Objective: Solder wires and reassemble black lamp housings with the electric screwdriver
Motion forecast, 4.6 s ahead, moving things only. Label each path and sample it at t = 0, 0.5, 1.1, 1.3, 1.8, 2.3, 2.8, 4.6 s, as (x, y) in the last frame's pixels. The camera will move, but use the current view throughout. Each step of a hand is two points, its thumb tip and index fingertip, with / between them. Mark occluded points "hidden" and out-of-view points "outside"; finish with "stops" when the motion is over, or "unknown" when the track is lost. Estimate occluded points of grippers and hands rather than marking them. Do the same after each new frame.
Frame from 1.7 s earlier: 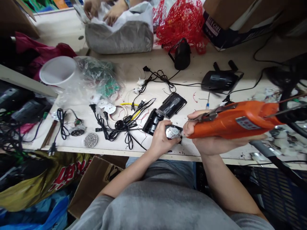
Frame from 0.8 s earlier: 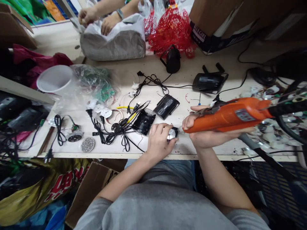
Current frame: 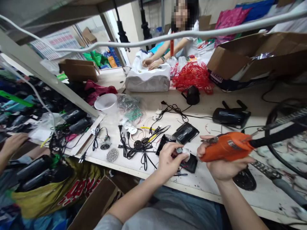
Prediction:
orange electric screwdriver: (226, 148) (258, 125) (258, 125) (258, 125) (258, 125) (258, 125) (258, 125) (237, 182)
white round LED motor module: (183, 153) (178, 150) (180, 149) (186, 150) (187, 159) (182, 159) (184, 157) (185, 157)
small circuit board with wires: (178, 171) (177, 167) (178, 166) (175, 168) (182, 173) (175, 177) (178, 177) (178, 177)
left hand: (187, 153)/(184, 148) (176, 151)/(176, 143) (179, 150)/(179, 144) (181, 154)/(178, 150) (184, 176)/(187, 173) (173, 170)/(174, 166) (141, 148)/(134, 138) (187, 166)/(186, 157)

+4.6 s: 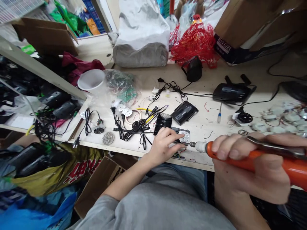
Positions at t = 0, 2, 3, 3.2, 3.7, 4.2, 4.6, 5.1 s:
orange electric screwdriver: (257, 160) (243, 160) (239, 152) (238, 154) (262, 144) (235, 151) (238, 150) (237, 143)
black round perforated disc: (136, 126) (135, 126) (134, 127) (137, 127) (128, 124) (136, 126) (125, 123) (198, 141)
left hand: (186, 144)/(185, 136) (138, 129)/(133, 119) (138, 130)/(135, 120) (137, 129)/(137, 122) (131, 124)/(130, 117) (137, 132)/(136, 118) (137, 127)/(134, 116) (193, 152)/(186, 128)
right hand: (262, 151)/(249, 135) (229, 148)/(239, 139) (230, 140)/(240, 131) (230, 142)/(237, 132) (237, 142)/(241, 128) (226, 139)/(235, 128) (228, 140)/(238, 128) (204, 138)/(211, 131)

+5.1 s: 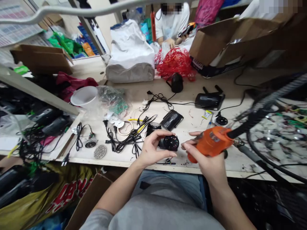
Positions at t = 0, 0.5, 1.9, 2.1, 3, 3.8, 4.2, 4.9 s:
orange electric screwdriver: (210, 143) (208, 141) (233, 128) (227, 124) (207, 120) (198, 125) (199, 125) (209, 123)
left hand: (177, 155)/(170, 134) (184, 154)/(179, 132) (175, 147)/(172, 136) stops
right hand: (186, 142)/(192, 135) (185, 140)/(192, 136) (265, 140)/(208, 114) (261, 140)/(198, 112) (229, 127)/(183, 115) (216, 132)/(179, 123) (229, 131)/(177, 122) (242, 130)/(181, 117)

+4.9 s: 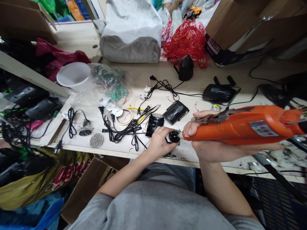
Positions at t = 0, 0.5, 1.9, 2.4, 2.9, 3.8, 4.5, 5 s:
orange electric screwdriver: (241, 127) (236, 126) (233, 102) (233, 102) (233, 102) (233, 102) (233, 102) (248, 116)
small yellow and silver battery: (216, 107) (216, 107) hidden (204, 95) (191, 100) (181, 101) (179, 101) (154, 104)
left hand: (177, 142)/(175, 132) (176, 142)/(175, 131) (169, 143)/(168, 129) (162, 142)/(161, 132) (161, 133)/(161, 127) (187, 98)/(180, 94) (187, 102)/(178, 96) (160, 106)/(152, 100)

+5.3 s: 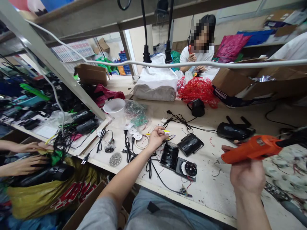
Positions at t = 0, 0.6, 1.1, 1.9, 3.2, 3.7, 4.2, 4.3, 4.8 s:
orange electric screwdriver: (250, 149) (278, 154) stops
white round LED motor module: (187, 169) (187, 169) (187, 169) (186, 167) (175, 162) (192, 165) (177, 155) stops
black round perforated disc: (190, 169) (190, 169) (190, 169) (191, 167) (176, 156) (192, 158) hidden hidden hidden
small circuit board with wires: (183, 191) (183, 191) (183, 191) (180, 186) (181, 173) (195, 176) (187, 171) (186, 172) (187, 174)
small yellow and silver battery: (166, 134) (153, 130) (152, 133) hidden hidden hidden hidden hidden hidden
left hand: (172, 136)/(164, 130) (156, 131)/(154, 127) (157, 137)/(158, 131) (189, 187)/(182, 179) (177, 173)/(165, 163) (175, 172)/(168, 159) (177, 170)/(170, 149) (177, 171)/(169, 148) (177, 174)/(167, 149)
right hand: (251, 149)/(239, 144) (246, 155)/(243, 152) (207, 174)/(209, 167) (192, 173)/(190, 157) (181, 163)/(184, 164) (195, 164)/(200, 166) (181, 156)/(186, 159) (180, 157)/(185, 160) (181, 159)/(185, 162)

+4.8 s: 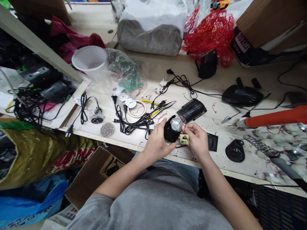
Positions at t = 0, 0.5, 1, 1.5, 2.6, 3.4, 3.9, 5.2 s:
black lamp housing half with lens: (172, 129) (172, 130) (172, 130) (172, 129) (174, 129) (173, 124) stops
small circuit board with wires: (184, 139) (182, 140) (183, 141) (184, 137) hidden (184, 132) (172, 133) (172, 144)
left hand: (176, 141)/(167, 117) (177, 140)/(168, 118) (178, 142)/(169, 119) (178, 141)/(167, 120) (181, 143)/(172, 121) (168, 135)/(170, 121) (167, 134)/(171, 122) (171, 137)/(175, 133)
right hand: (182, 127)/(184, 129) (181, 128)/(183, 130) (181, 129)/(183, 132) (181, 128)/(183, 128) (184, 128)/(177, 128) (183, 135)/(185, 133) (173, 132)/(169, 133) (178, 143)/(176, 142)

